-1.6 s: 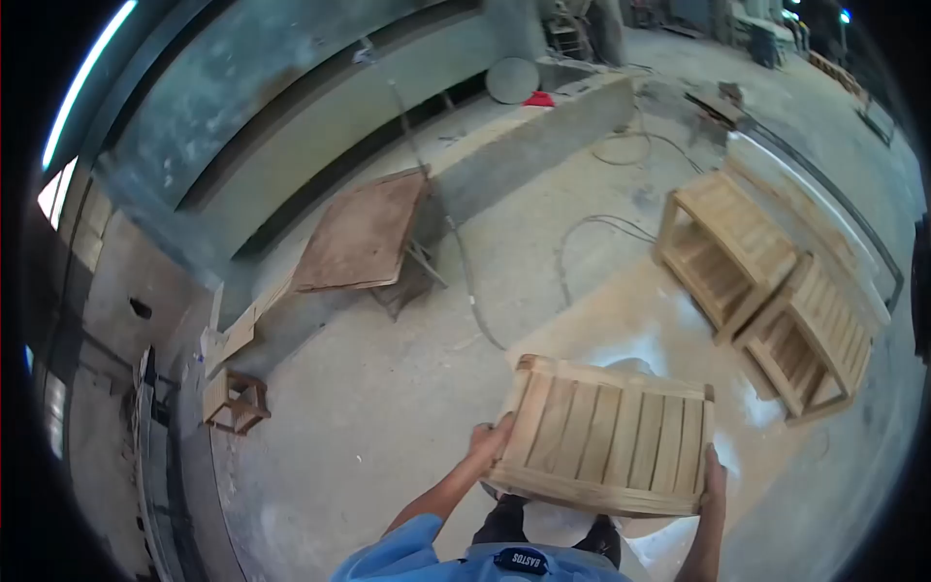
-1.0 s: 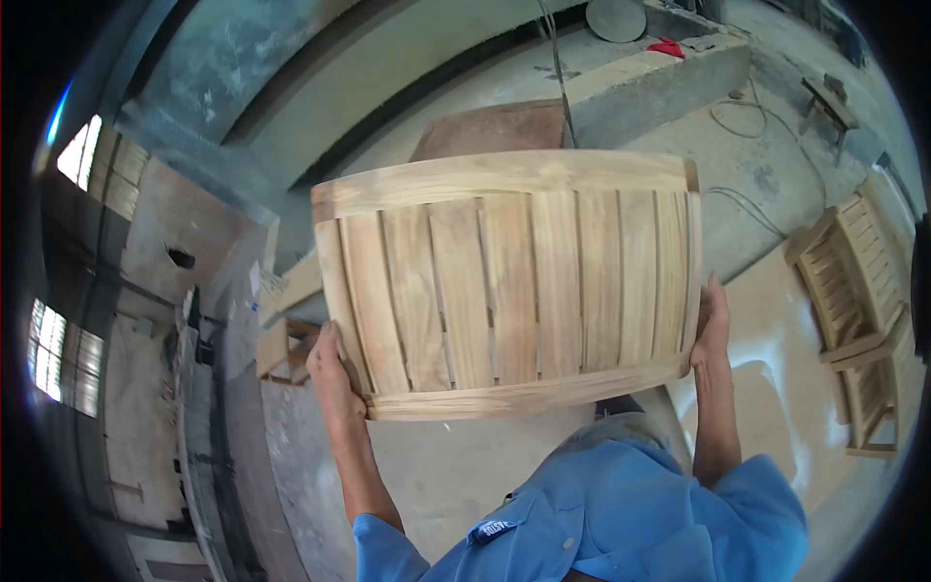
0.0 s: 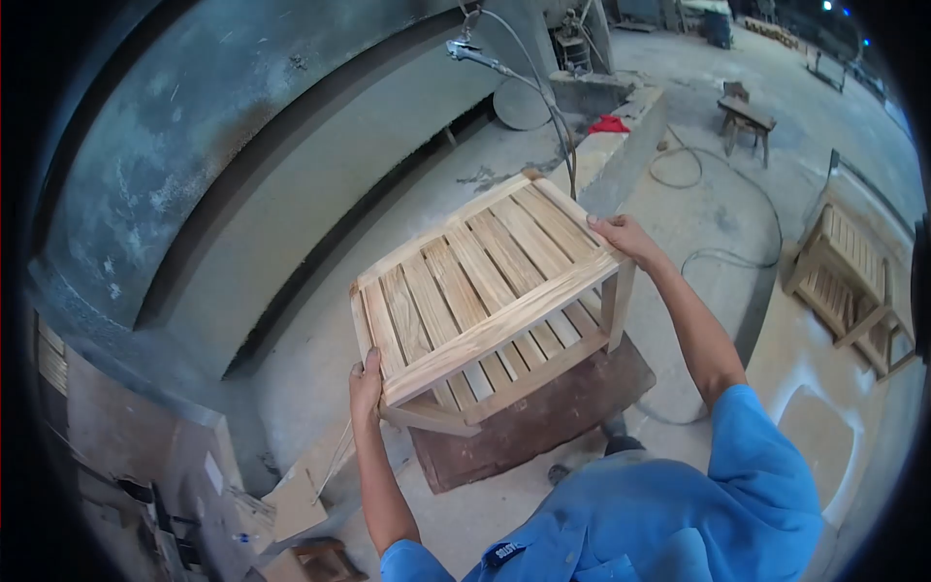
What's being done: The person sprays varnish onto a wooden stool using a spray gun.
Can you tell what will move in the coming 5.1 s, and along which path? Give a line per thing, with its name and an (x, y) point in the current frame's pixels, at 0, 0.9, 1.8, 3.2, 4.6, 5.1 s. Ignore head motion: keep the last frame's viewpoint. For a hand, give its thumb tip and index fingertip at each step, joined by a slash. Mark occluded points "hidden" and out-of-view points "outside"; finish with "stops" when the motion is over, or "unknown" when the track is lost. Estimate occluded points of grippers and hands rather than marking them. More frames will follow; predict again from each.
slatted wooden stool with lower shelf: (487, 298) (480, 275) (487, 284) (511, 299) stops
metal spray gun with hose: (468, 52) (461, 58) (717, 115) (541, 365) (551, 333) (571, 328)
left hand: (377, 349)/(370, 362) (410, 357)/(392, 375) (418, 372)/(399, 363) (429, 345)/(406, 342) (425, 348)/(400, 349) (424, 348)/(399, 348)
right hand: (590, 222)/(595, 234) (480, 71)/(472, 52) (690, 99)/(687, 100) (542, 376)/(530, 357) (552, 348)/(540, 328) (570, 344)/(558, 322)

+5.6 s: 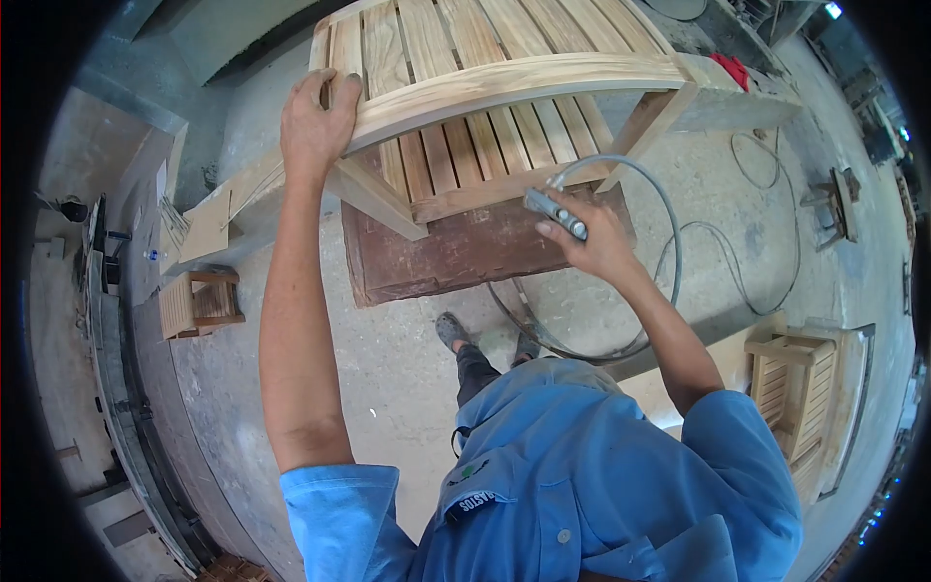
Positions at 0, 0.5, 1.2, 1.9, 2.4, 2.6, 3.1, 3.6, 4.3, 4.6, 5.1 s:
slatted wooden stool with lower shelf: (492, 90) (494, 86) (496, 86) (485, 87) (493, 91) (497, 87) (491, 88) (468, 81) (487, 84) (509, 86) (515, 91)
metal spray gun with hose: (556, 212) (573, 140) (607, 151) (594, 130) (638, 199) (627, 193) (612, 195) (587, 93) (646, 177) (623, 227) (603, 259)
left hand: (353, 80)/(329, 73) (351, 80)/(328, 73) (347, 79)/(326, 72) (347, 81)/(325, 75) (350, 80)/(328, 74) (351, 80)/(329, 73) (351, 82)/(328, 75) (344, 85)/(323, 80) (348, 84)/(329, 81) (324, 134)/(306, 124) (301, 336)/(301, 334)
right hand: (543, 223)/(550, 188) (561, 154)/(570, 126) (592, 164)/(604, 135) (580, 140)/(594, 115) (623, 208)/(636, 180) (613, 206)/(626, 179) (597, 204)/(610, 176) (575, 102)/(590, 82) (631, 182)/(647, 160) (612, 234)/(622, 204) (594, 295)/(595, 227)

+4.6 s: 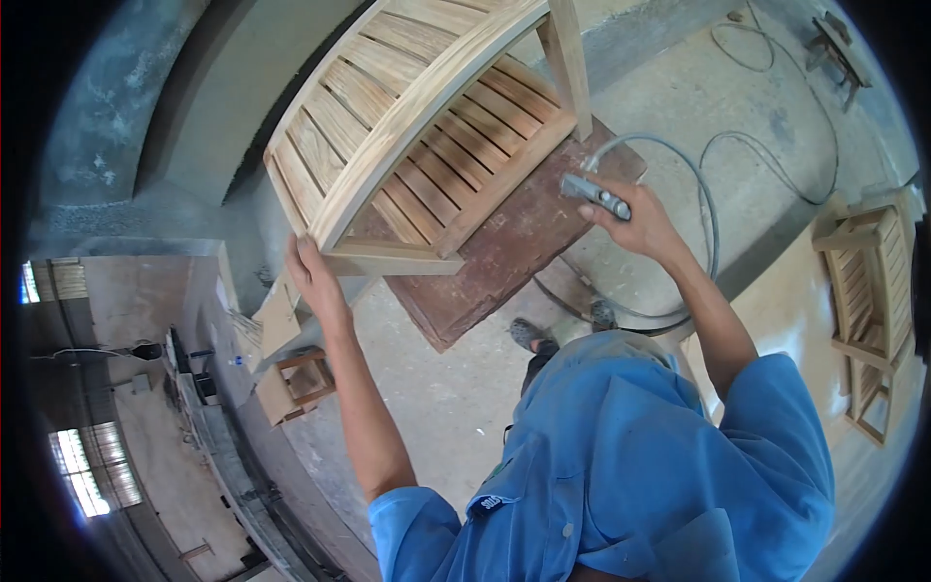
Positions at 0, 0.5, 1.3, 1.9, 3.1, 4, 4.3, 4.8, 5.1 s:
slatted wooden stool with lower shelf: (429, 124) (437, 125) (437, 125) (437, 125) (389, 126) (386, 132) (387, 127) (373, 114) (397, 106)
metal spray gun with hose: (595, 196) (535, 261) (539, 296) (774, 232) (197, 212) (132, 188) (176, 118) outside outside
left hand: (307, 240)/(296, 234) (373, 390)/(375, 387) (485, 414)/(487, 415) (451, 355)/(450, 351) (389, 259)/(378, 246) (389, 260)/(378, 245) (389, 260)/(379, 245) (359, 257)/(355, 243) (361, 258)/(364, 248)
right hand: (585, 209)/(586, 174) (542, 296)/(510, 237) (550, 320)/(524, 279) (763, 266)/(769, 210) (209, 271)/(200, 176) (141, 223)/(147, 179) (171, 144)/(201, 118) outside outside

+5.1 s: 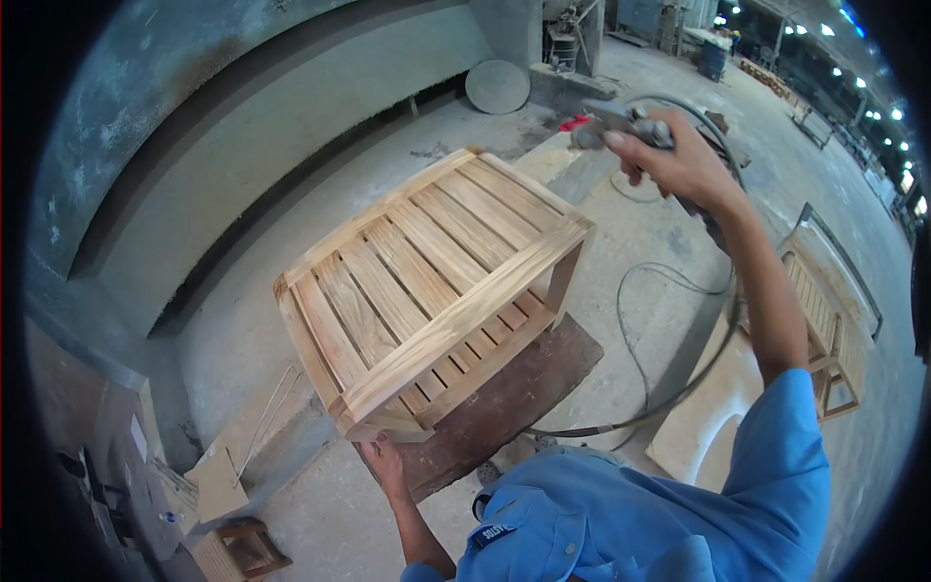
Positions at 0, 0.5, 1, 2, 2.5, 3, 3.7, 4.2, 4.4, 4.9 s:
slatted wooden stool with lower shelf: (433, 288) (431, 292) (436, 313) (406, 317) (402, 319) (397, 287) (380, 276) (395, 289) (393, 298) (384, 289)
metal spray gun with hose: (621, 128) (642, 224) (662, 329) (535, 313) (542, 328) (588, 383) (472, 443) (483, 418) (476, 408) (464, 382)
left hand: (377, 432)/(370, 423) (376, 433)/(372, 426) (334, 383)/(334, 377) (335, 372)/(336, 372) (351, 365)/(326, 371) (317, 333)/(301, 328) (297, 320)/(288, 322) (284, 317)/(250, 300) (326, 253)/(311, 231) (337, 221)/(319, 213)
right hand: (610, 136)/(626, 154) (655, 262)/(619, 206) (673, 354)/(661, 307) (522, 329)/(533, 295) (529, 341)/(542, 310) (579, 391)/(588, 371) (466, 455)/(466, 432) (481, 434)/(476, 411) (477, 426)/(466, 398) (461, 400)/(449, 368)

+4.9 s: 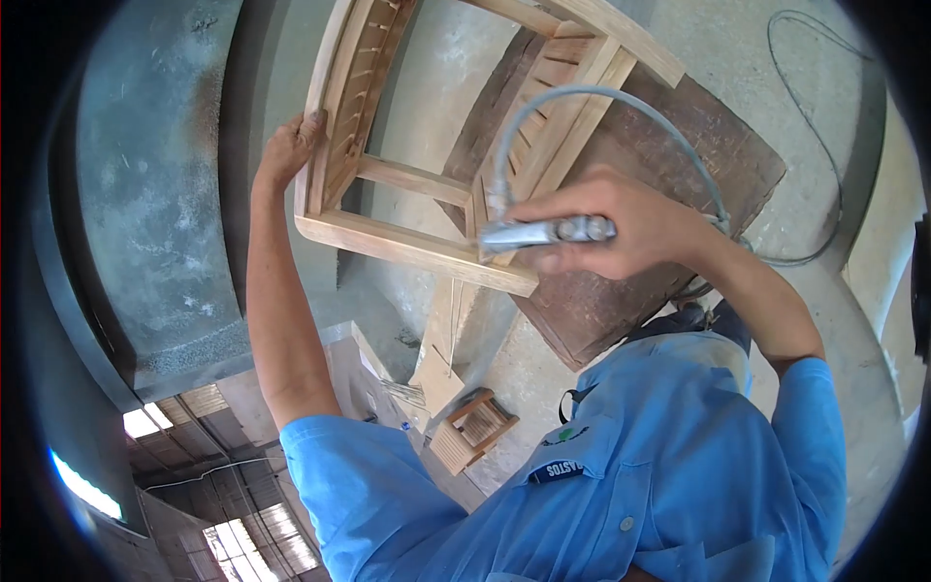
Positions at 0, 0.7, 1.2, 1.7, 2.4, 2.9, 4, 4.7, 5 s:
slatted wooden stool with lower shelf: (458, 124) (439, 125) (373, 156) (334, 215) (392, 174) (367, 247) (482, 266) (558, 244) (583, 302)
metal spray gun with hose: (545, 233) (464, 218) (552, 172) (431, 126) (683, 264) (619, 308) (646, 420) hidden hidden
brown square turntable top: (614, 189) (614, 189) (614, 189) (614, 189) (614, 189) (614, 189) (614, 229) (621, 213) (639, 221)
left hand: (320, 110)/(313, 113) (310, 112)/(305, 118) (298, 168)/(291, 169) (305, 223)/(295, 228) (345, 214)/(334, 212) (383, 276)/(381, 270) (458, 349)/(468, 341) (711, 355)/(699, 330) (737, 359)/(705, 325)
right hand: (548, 269)/(510, 217) (462, 265)/(441, 210) (537, 209)/(534, 146) (431, 171)/(422, 94) (662, 276)/(690, 239) (606, 337)/(625, 276) (644, 450)/(632, 397) unknown

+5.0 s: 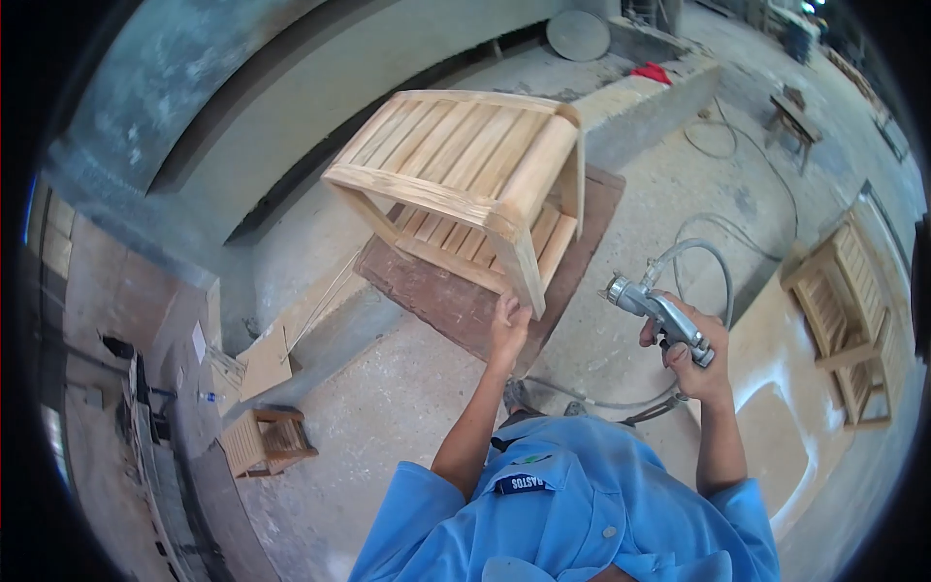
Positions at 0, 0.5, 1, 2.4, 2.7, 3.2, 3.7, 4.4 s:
metal spray gun with hose: (660, 316) (652, 333) (683, 331) (593, 318) (590, 342) (637, 302) (580, 262) (535, 253)
brown square turntable top: (492, 262) (504, 263) (522, 254) (522, 245) stops
left hand: (526, 305)/(511, 291) (503, 298)/(483, 286) (485, 326)/(462, 317) (416, 378)/(430, 382) (401, 364)/(411, 367) (428, 289)/(423, 285) (441, 281)/(432, 272) (446, 278)/(445, 286)
right hand: (667, 343)/(653, 297) (657, 360)/(645, 314) (686, 361)/(678, 313) (597, 338)/(587, 308) (586, 352)/(583, 332) (630, 310)/(634, 292) (571, 275)/(578, 254) (526, 262)/(535, 246)

